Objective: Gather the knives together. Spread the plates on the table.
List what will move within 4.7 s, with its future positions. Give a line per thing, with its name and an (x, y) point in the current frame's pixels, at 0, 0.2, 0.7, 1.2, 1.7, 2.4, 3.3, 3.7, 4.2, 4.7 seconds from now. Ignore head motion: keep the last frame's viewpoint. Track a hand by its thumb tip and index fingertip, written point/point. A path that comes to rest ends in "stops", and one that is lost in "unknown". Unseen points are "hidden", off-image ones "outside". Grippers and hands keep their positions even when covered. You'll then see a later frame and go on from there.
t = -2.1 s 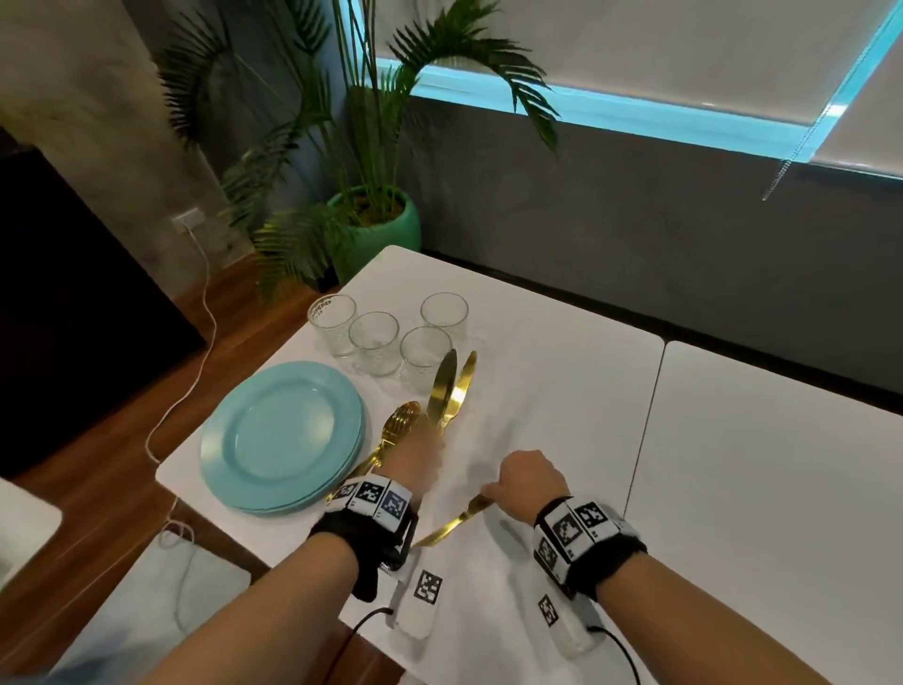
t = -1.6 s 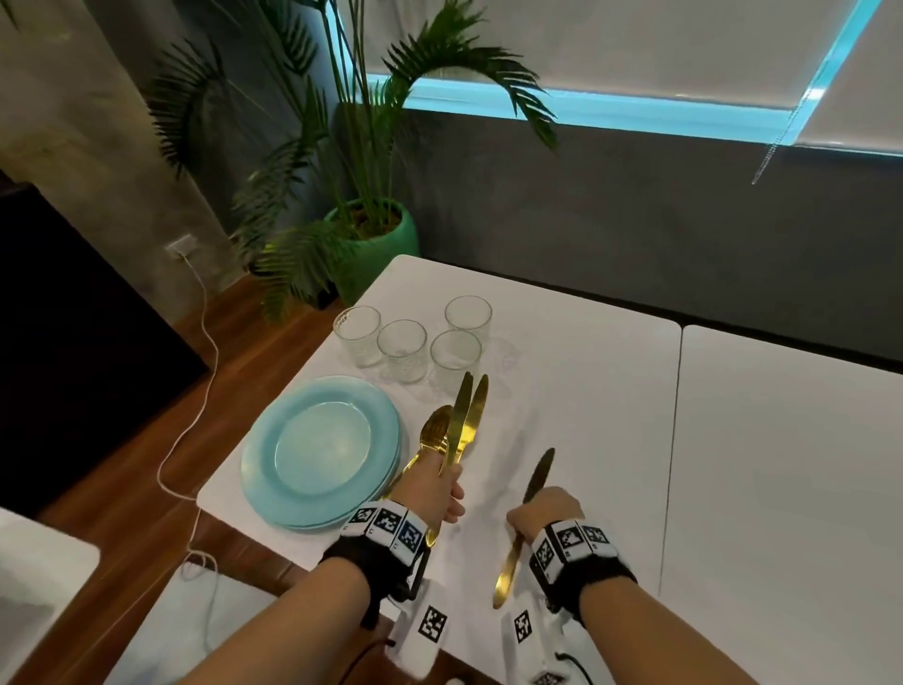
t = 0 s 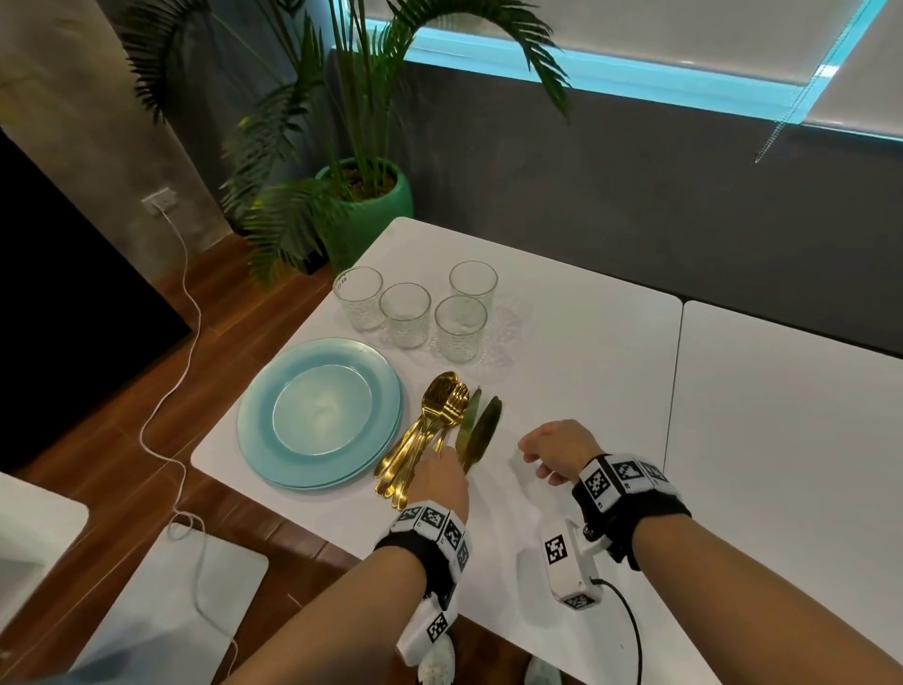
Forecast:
turquoise plate: (319, 411) (319, 411) (322, 406) (325, 411) (417, 371) (881, 435) outside outside stops
turquoise plate: hidden hidden hidden hidden hidden hidden (805, 366) (818, 383) (809, 400) (792, 435)
left hand: (460, 469)/(444, 451) (463, 468)/(445, 449) (309, 405)/(283, 404) (272, 411)/(256, 429) (348, 361)/(349, 350) (781, 352)/(765, 367) (765, 321)/(726, 331) (775, 330)/(740, 338) (762, 343)/(729, 352) (718, 372)/(698, 381)
right hand: (525, 444)/(523, 452) (525, 438)/(525, 446) (452, 425)/(454, 432) (420, 415)/(420, 424) (502, 361)/(521, 345) outside outside outside outside (882, 450)/(886, 448)

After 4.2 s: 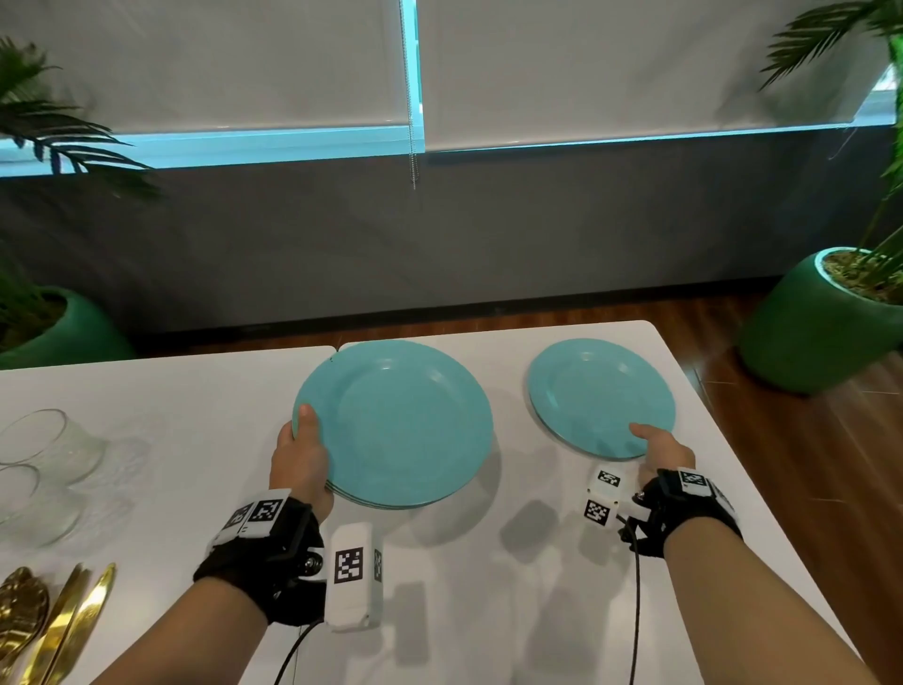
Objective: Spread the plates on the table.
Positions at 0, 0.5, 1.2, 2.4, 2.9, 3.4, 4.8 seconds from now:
turquoise plate: (394, 421) (391, 461) (401, 419) (393, 409) stops
turquoise plate: hidden hidden (188, 427) (290, 452) (492, 541) (671, 629) (652, 612)
turquoise plate: hidden hidden hidden hidden (366, 597) (388, 574) outside
left hand: (299, 400)/(310, 408) (286, 440)/(302, 445) (48, 450)/(68, 457) (166, 452)/(188, 444) (315, 516)/(331, 519) (301, 514)/(319, 523) (269, 612)/(283, 682)
right hand: (628, 428)/(639, 436) (455, 441)/(470, 432) (444, 439)/(449, 440) (409, 426)/(408, 437) (572, 580)/(562, 557) outside outside/(485, 670)

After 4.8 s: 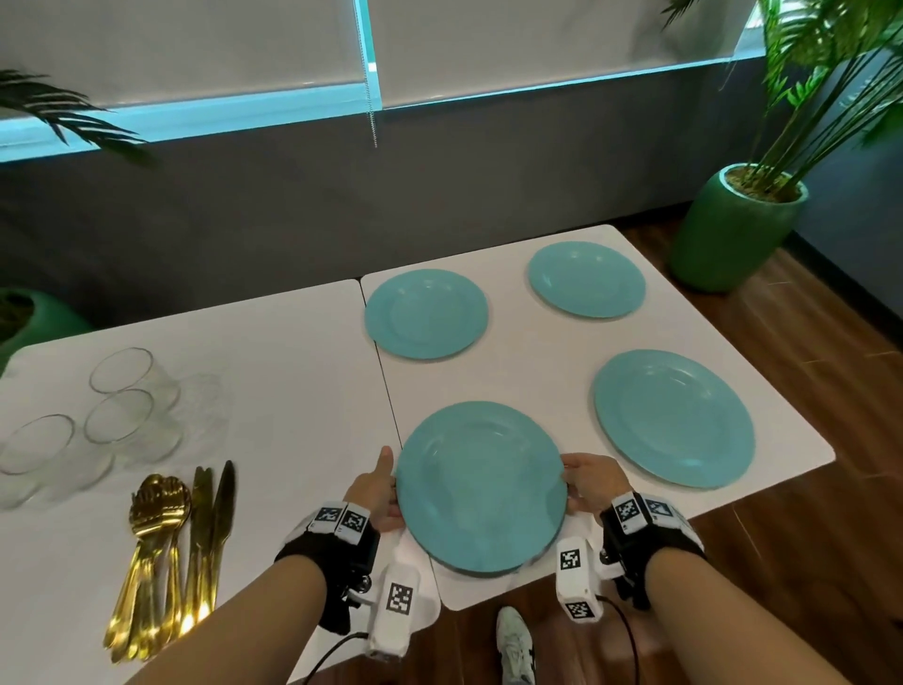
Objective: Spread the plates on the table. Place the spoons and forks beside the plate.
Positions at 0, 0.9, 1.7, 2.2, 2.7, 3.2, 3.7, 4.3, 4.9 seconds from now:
bunch of gold spoons and forks: (150, 565) (151, 557) (180, 531) (183, 513) (319, 426) (413, 380) (530, 353) (566, 351) (564, 354)
gold spoon: hidden hidden hidden hidden hidden (481, 375) (722, 393) (728, 403) (721, 398)
left hand: (388, 448)/(413, 490) (222, 498)/(212, 498) (157, 555)/(136, 566) (157, 521)/(159, 528) (310, 421)/(317, 425) (423, 372)/(428, 376) (551, 342)/(559, 343) (593, 340)/(603, 341) (590, 340)/(599, 343)
right hand: (560, 477)/(549, 464) (379, 420)/(374, 416) (281, 471)/(280, 469) (287, 475)/(287, 472) (311, 422)/(307, 436) (476, 374)/(474, 380) (737, 382)/(731, 389) (750, 385)/(744, 394) (748, 387)/(739, 392)

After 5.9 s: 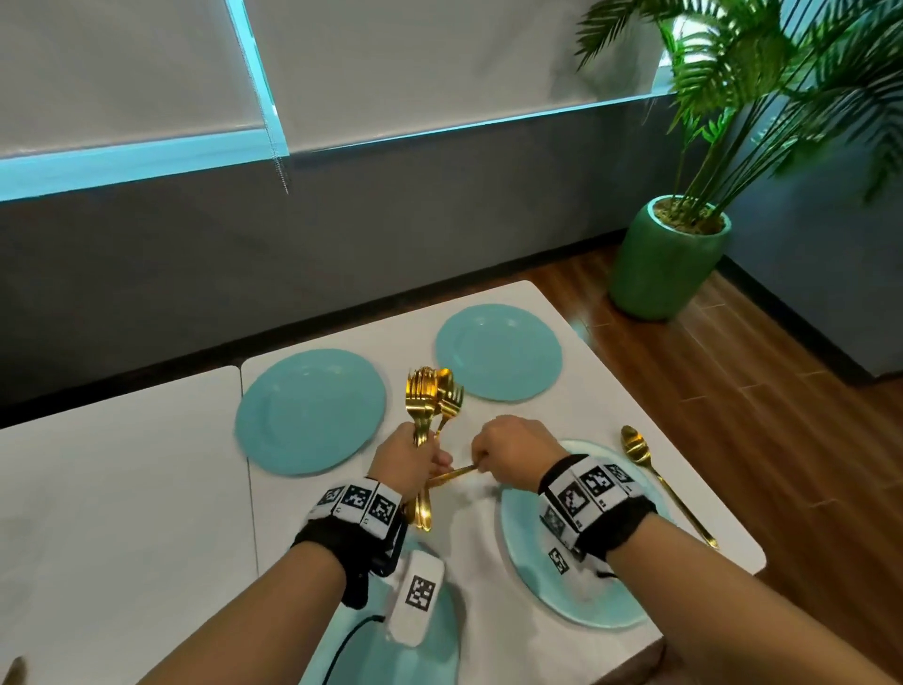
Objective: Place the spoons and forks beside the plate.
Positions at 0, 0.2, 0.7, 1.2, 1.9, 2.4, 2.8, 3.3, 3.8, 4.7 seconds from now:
bunch of gold spoons and forks: (425, 438) (394, 394) (414, 350) (410, 343) (396, 358) (376, 384) (304, 379) (313, 374) (321, 381) (348, 502)
gold spoon: (466, 470) (509, 396) (567, 342) (553, 325) stops
gold fork: hidden hidden hidden hidden hidden (413, 391) (433, 386) (422, 358) (417, 350) (421, 360)
left hand: (435, 434)/(438, 441) (403, 386)/(409, 391) (420, 344)/(427, 347) (415, 332)/(421, 337) (404, 356)/(410, 355) (386, 385)/(394, 380) (318, 380)/(320, 374) (323, 373)/(328, 367) (328, 380)/(336, 376) (367, 498)/(378, 502)
right hand: (483, 453)/(474, 459) (521, 399)/(517, 399) (562, 346)/(580, 349) (546, 327)/(567, 330) (433, 352)/(420, 352) (421, 414)/(419, 406) (425, 384)/(439, 381) (430, 355)/(430, 359) (409, 351)/(419, 353) (371, 496)/(365, 490)

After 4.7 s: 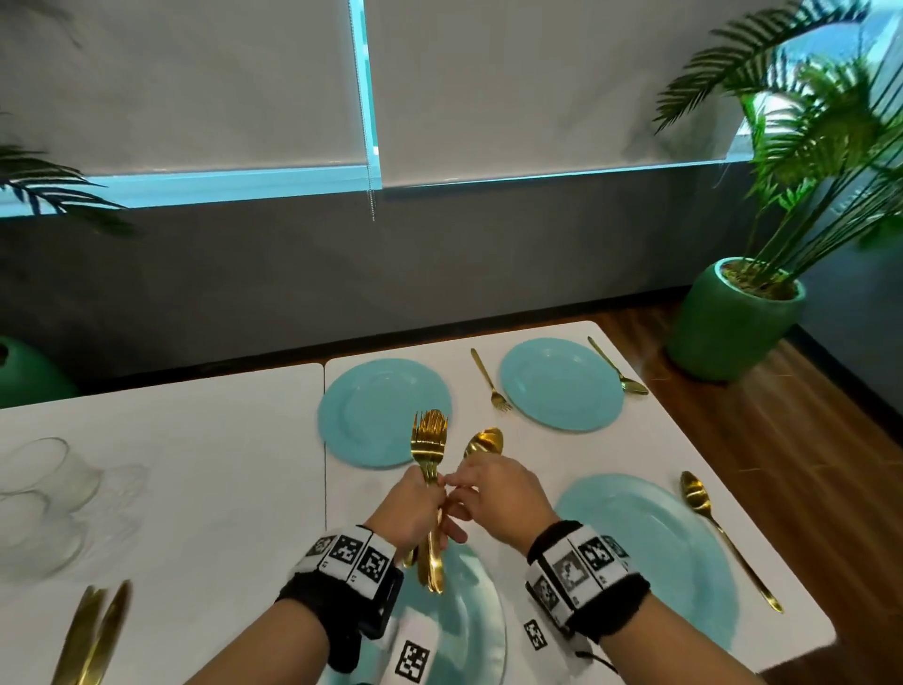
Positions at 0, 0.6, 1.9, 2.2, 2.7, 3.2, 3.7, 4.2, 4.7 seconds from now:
bunch of gold spoons and forks: (429, 487) (357, 401) (335, 407) (315, 418) (255, 448) (193, 447) (183, 433) (193, 432) (257, 504)
gold spoon: (463, 477) (485, 422) (451, 389) stops
gold fork: hidden hidden hidden (342, 406) (300, 474) (305, 437) (308, 411) (300, 417) (303, 420)
left hand: (445, 488)/(457, 492) (375, 406)/(370, 396) (341, 406)/(350, 399) (333, 411)/(344, 411) (272, 446)/(274, 448) (202, 445)/(203, 445) (195, 424)/(196, 424) (204, 423)/(209, 424) (270, 493)/(282, 502)
right hand: (449, 486)/(441, 482) (475, 405)/(489, 408) (438, 362)/(442, 365) (334, 410)/(331, 416) (295, 450)/(301, 457) (304, 422)/(307, 434) (305, 404)/(309, 411) (301, 396)/(301, 403) (282, 494)/(282, 506)

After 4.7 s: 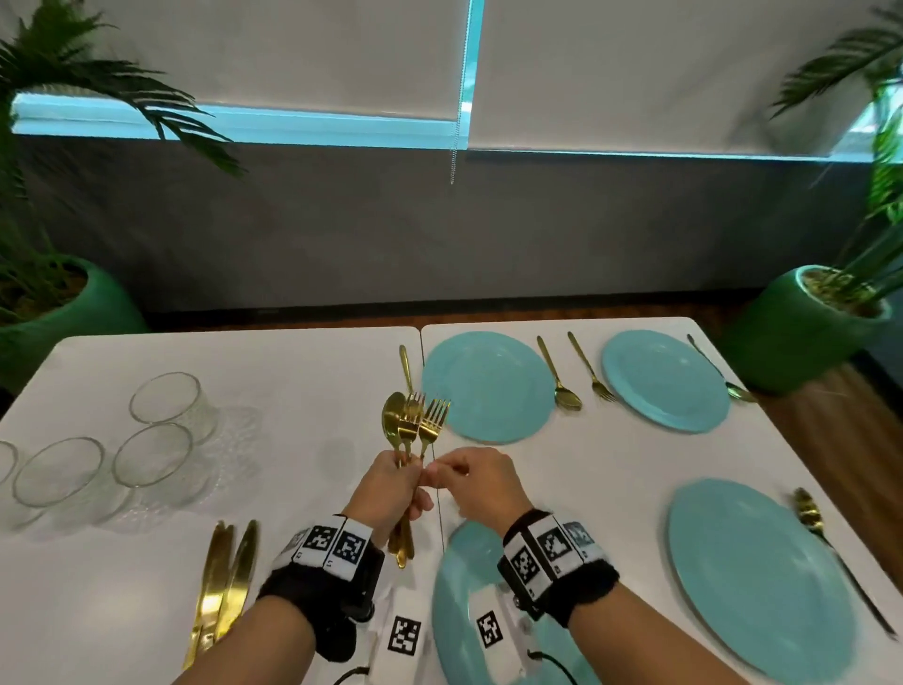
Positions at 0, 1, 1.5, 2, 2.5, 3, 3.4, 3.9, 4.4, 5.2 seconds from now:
bunch of gold spoons and forks: (404, 469) (520, 504) (531, 495) (515, 507) (501, 525) hidden hidden hidden hidden hidden
gold fork: (423, 455) (678, 598) (680, 590) (664, 576) (675, 591) stops
gold fork: hidden hidden hidden hidden hidden (409, 650) (406, 649) (429, 655) stops
gold spoon: hidden hidden hidden hidden hidden (333, 521) (331, 534) (354, 532) (532, 545) (621, 588)
left hand: (414, 459)/(429, 470) (533, 511)/(538, 503) (546, 501)/(546, 492) (522, 519)/(531, 509) (509, 536)/(510, 519) (351, 542)/(350, 518) (348, 552)/(347, 531) (367, 530)/(371, 525) (510, 536)/(511, 530) (509, 510)/(511, 512)
right hand: (428, 463)/(423, 473) (665, 584)/(654, 594) (684, 580)/(681, 576) (647, 560)/(643, 561) (508, 517)/(516, 530) (405, 604)/(422, 597) (426, 591)/(431, 582) (396, 555)/(405, 576) (532, 565)/(538, 573) (625, 597)/(653, 595)

